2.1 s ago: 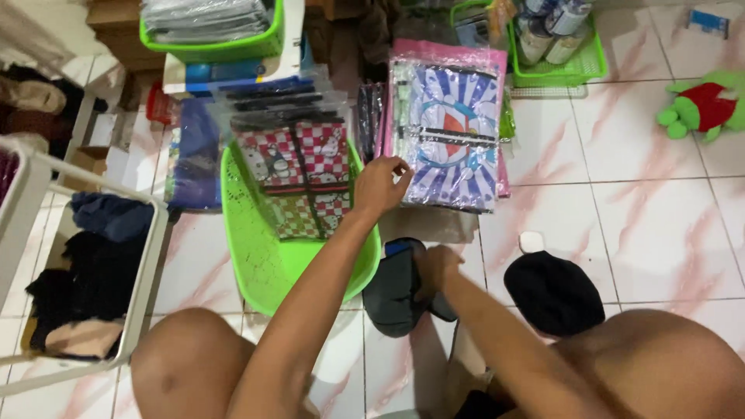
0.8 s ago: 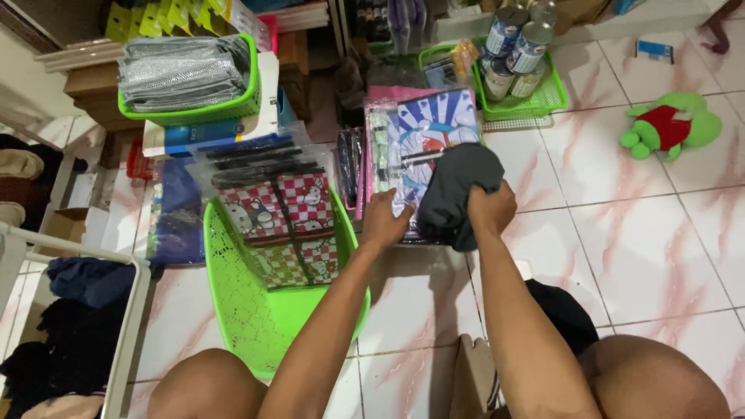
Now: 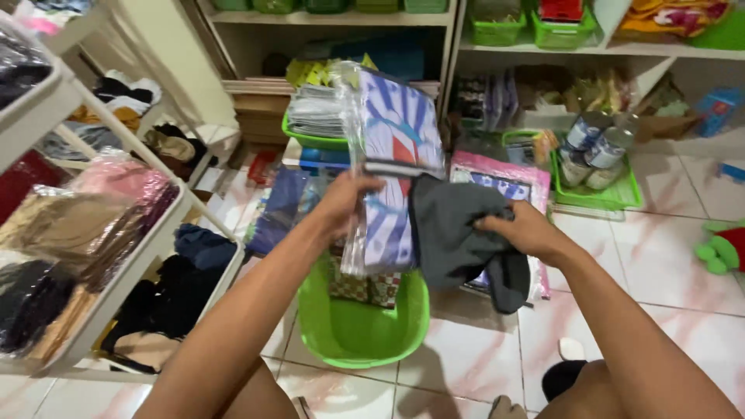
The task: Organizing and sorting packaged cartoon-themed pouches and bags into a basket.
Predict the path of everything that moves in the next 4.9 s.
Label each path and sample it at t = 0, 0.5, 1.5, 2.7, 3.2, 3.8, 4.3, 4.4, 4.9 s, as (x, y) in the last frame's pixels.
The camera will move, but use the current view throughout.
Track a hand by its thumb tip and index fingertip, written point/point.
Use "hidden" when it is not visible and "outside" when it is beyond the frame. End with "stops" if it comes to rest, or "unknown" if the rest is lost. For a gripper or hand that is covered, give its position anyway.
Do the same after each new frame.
dark gray and blue cloth: (460, 233) (392, 202) (459, 159) (391, 212) (474, 245) (506, 159) (404, 198) (453, 179) (436, 175)
packaged blue Doraemon pouch: (390, 172) (423, 198) (401, 203) (343, 156) (426, 145) (346, 144) (401, 150) (398, 160) (411, 201)
left hand: (380, 183)/(381, 171) (374, 215)/(402, 216) (394, 208)/(405, 206) (328, 161)/(372, 157) (340, 160)/(344, 174) (334, 166)/(336, 158) (358, 171)/(379, 170) (359, 175)/(380, 174) (391, 232)/(406, 205)
right hand: (483, 223)/(480, 215) (392, 256)/(385, 212) (451, 188)/(468, 164) (380, 276)/(394, 215) (471, 184)/(463, 169) (485, 171)/(505, 159) (419, 228)/(417, 200) (441, 198)/(454, 167) (431, 210)/(444, 178)

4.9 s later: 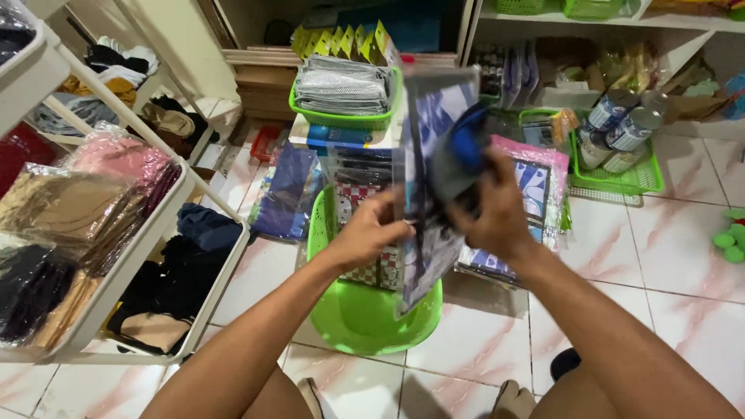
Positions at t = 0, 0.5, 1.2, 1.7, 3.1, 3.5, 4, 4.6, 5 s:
dark gray and blue cloth: (459, 163) (442, 165) (409, 215) (421, 187) (496, 213) (451, 232) (455, 248) (460, 248) (447, 255)
packaged blue Doraemon pouch: (431, 192) (463, 229) (412, 145) (425, 170) (425, 194) (390, 213) (379, 232) (375, 197) (416, 117)
left hand: (408, 224)/(424, 195) (424, 249)/(437, 235) (387, 190)/(386, 148) (391, 190)/(402, 167) (375, 185)/(390, 174) (365, 186)/(342, 180) (347, 207)/(343, 212) (334, 179)/(335, 189) (319, 147)/(329, 160)
right hand: (452, 201)/(468, 167) (441, 216)/(439, 180) (412, 267)/(409, 218) (429, 238)/(426, 202) (501, 166)/(499, 157) (436, 201)/(439, 189) (433, 220)/(438, 208) (440, 206)/(453, 196) (436, 192)/(420, 203)

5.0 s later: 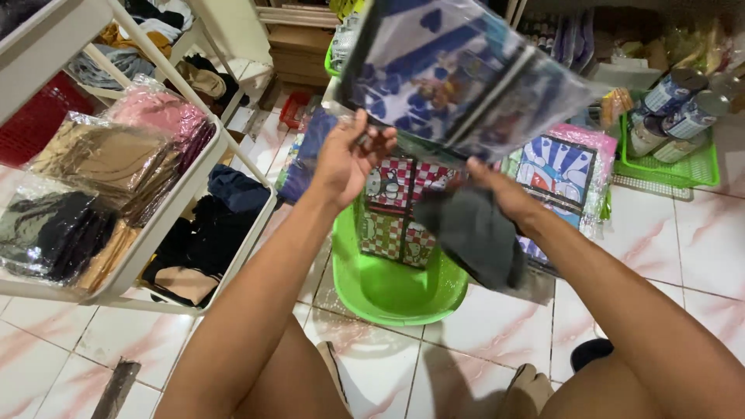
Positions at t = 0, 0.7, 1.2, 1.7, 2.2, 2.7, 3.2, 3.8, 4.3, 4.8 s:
dark gray and blue cloth: (477, 233) (499, 222) (483, 251) (482, 251) (543, 244) (615, 273) (629, 276) (622, 269) (576, 160) (519, 144)
packaged blue Doraemon pouch: (460, 84) (437, 163) (409, 204) (404, 215) (409, 218) (414, 212) stops
packaged blue Doraemon pouch: (549, 192) (549, 192) (549, 192) (549, 192) (549, 192) (549, 192) (550, 193) (549, 188) (487, 122) (439, 133)
left hand: (355, 110)/(364, 125) (370, 149)/(359, 133) (376, 190)/(365, 183) (369, 178)/(358, 150) (415, 195)/(414, 177) (497, 216)/(491, 202) (517, 215)/(492, 199) (519, 188)/(514, 192) (467, 152)/(465, 147) (413, 131)/(440, 137)
right hand: (472, 167)/(453, 178) (486, 174)/(492, 168) (457, 209)/(463, 193) (451, 218)/(454, 190) (552, 215)/(557, 199) (612, 243)/(624, 234) (611, 243)/(626, 232) (605, 227)/(613, 212) (643, 132)/(637, 117) (495, 189)/(502, 135)

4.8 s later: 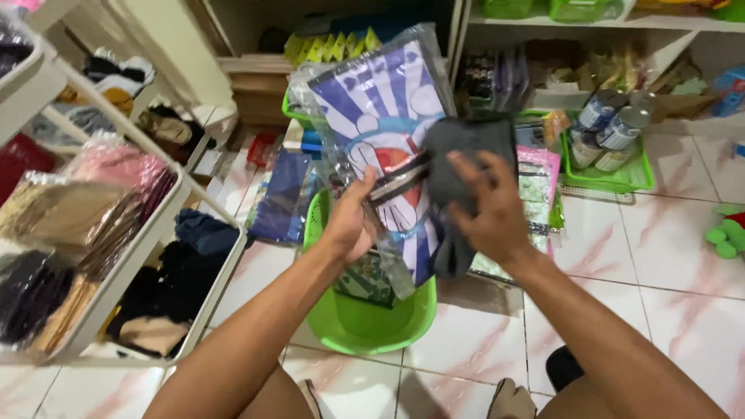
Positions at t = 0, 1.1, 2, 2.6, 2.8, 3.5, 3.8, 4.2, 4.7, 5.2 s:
dark gray and blue cloth: (463, 175) (417, 196) (500, 198) (553, 138) (448, 184) (513, 142) (444, 191) (456, 234) (445, 320) (445, 320)
packaged blue Doraemon pouch: (390, 169) (434, 228) (444, 202) (414, 184) (448, 196) (443, 197) (408, 151) (356, 139) (383, 150) (406, 192)
left hand: (368, 168)/(395, 172) (413, 243)/(422, 240) (435, 213)/(434, 208) (388, 184)/(392, 183) (425, 231)/(424, 206) (407, 191)/(413, 190) (389, 176)/(393, 171) (336, 146)/(339, 137) (358, 159)/(361, 158) (369, 196)/(366, 191)
right hand: (448, 217)/(446, 168) (442, 230)/(422, 198) (472, 189)/(480, 186) (553, 147)/(571, 129) (421, 258)/(417, 202) (503, 148)/(523, 130) (418, 254)/(397, 207) (460, 271)/(443, 236) (458, 266)/(466, 233) (446, 193)/(450, 196)

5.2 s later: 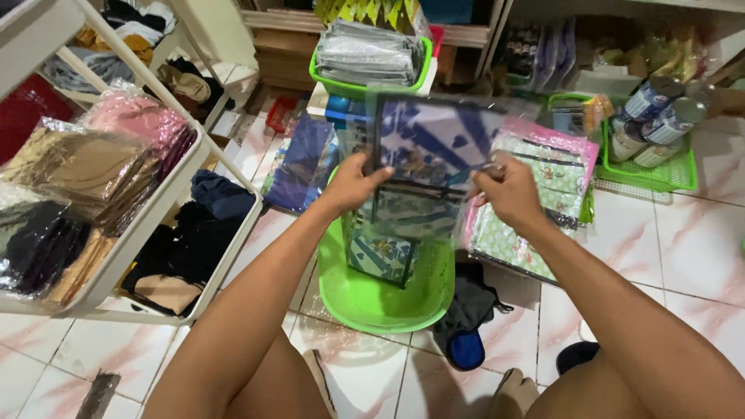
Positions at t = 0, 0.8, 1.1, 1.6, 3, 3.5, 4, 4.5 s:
dark gray and blue cloth: (468, 314) (468, 314) (468, 314) (468, 314) (468, 314) (468, 314) (468, 314) (500, 290)
packaged blue Doraemon pouch: (431, 169) (382, 214) (380, 222) (379, 223) (374, 244) (415, 208) stops
left hand: (391, 171)/(388, 165) (371, 203)/(362, 192) (378, 209)/(363, 201) (353, 170)/(336, 165) (376, 224)/(342, 194) (472, 229)/(468, 207) (487, 233)/(482, 191) (473, 227)/(472, 207)
right hand: (474, 173)/(478, 176) (445, 216)/(449, 197) (451, 221)/(477, 181) (442, 171)/(458, 171) (420, 226)/(450, 190) (547, 242)/(580, 237) (517, 260)/(551, 251) (461, 314)/(464, 279)

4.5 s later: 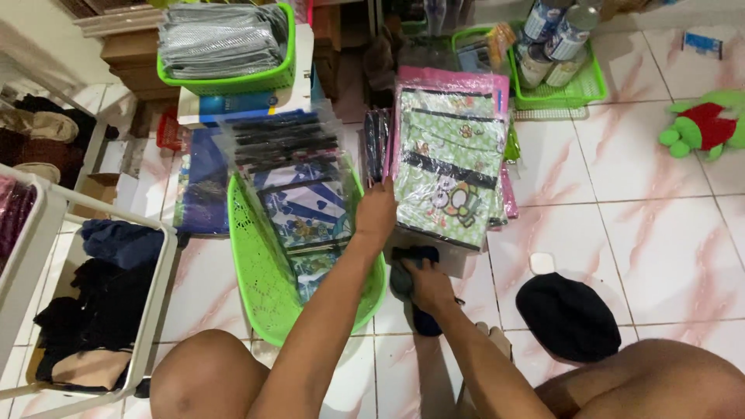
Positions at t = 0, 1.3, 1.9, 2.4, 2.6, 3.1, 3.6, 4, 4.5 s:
dark gray and blue cloth: (416, 279) (317, 192) (317, 174) (399, 123) (358, 144) (447, 111) (331, 176) (458, 146) (464, 26)
packaged green Keroppi pouch: (445, 169) (332, 125) (334, 109) (347, 164) (341, 164) (358, 170) (306, 112) (363, 114) (304, 129)
left hand: (395, 204)/(388, 184) (289, 186)/(304, 181) (300, 202)/(304, 174) (314, 224)/(327, 190) (316, 229)/(335, 201) (313, 232)/(335, 204) (358, 247)/(289, 142) (270, 153)/(228, 128) (295, 182)/(296, 159)
right hand: (411, 294)/(404, 258) (331, 256)/(309, 184) (331, 221)/(308, 149) (402, 121)/(401, 58) (352, 182)/(329, 114) (456, 78)/(466, 37) (322, 180)/(324, 114) (409, 96)/(376, 92) (437, 70)/outside

